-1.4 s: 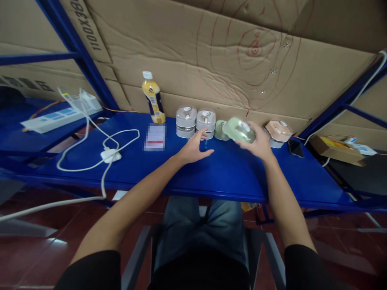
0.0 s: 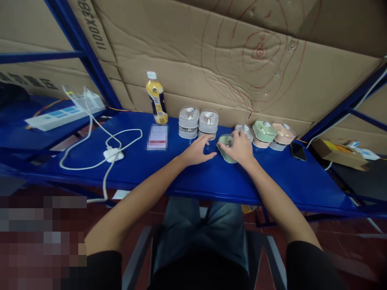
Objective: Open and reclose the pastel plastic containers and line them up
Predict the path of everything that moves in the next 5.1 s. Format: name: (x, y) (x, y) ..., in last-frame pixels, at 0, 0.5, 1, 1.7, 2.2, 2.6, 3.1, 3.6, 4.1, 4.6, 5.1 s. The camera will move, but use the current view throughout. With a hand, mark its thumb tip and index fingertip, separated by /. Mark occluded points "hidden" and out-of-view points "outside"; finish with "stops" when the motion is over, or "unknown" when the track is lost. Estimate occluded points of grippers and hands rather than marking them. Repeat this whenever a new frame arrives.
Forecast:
green container base: (227, 151) (221, 157) (220, 152) (222, 153) (225, 159) (224, 154) (225, 155) (228, 154) (229, 146) (227, 135) (227, 135)
clear container lid: (227, 145) (219, 151) (240, 146) (240, 142) (226, 153) (224, 150) (225, 150) (228, 150) (229, 142) (228, 131) (228, 131)
left hand: (216, 154)/(216, 137) (217, 167)/(219, 138) (216, 159)/(218, 153) (218, 160)/(218, 139) (220, 170)/(222, 140) (216, 160)/(217, 138) (218, 161)/(219, 140) (216, 157)/(217, 139) (217, 154)/(219, 144) (218, 154)/(219, 147) (204, 144)/(206, 144)
right hand: (219, 142)/(231, 136) (215, 167)/(213, 142) (235, 154)/(236, 139) (233, 153)/(234, 133) (220, 166)/(217, 144) (221, 164)/(222, 140) (218, 158)/(226, 141) (225, 168)/(229, 144) (227, 154)/(238, 153) (233, 138)/(235, 141) (202, 125)/(215, 117)

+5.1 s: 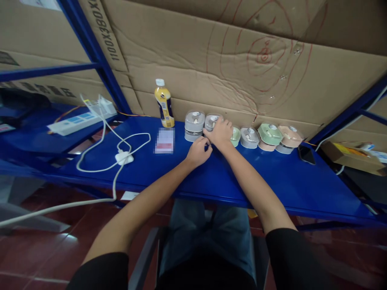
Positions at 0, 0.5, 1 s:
grey lidded container: (213, 123) (221, 125) (227, 125)
left hand: (209, 147)/(210, 147) (209, 144)/(210, 145) (212, 137)/(209, 131)
right hand: (207, 128)/(219, 120) (218, 133)/(230, 124) (235, 132)/(235, 126)

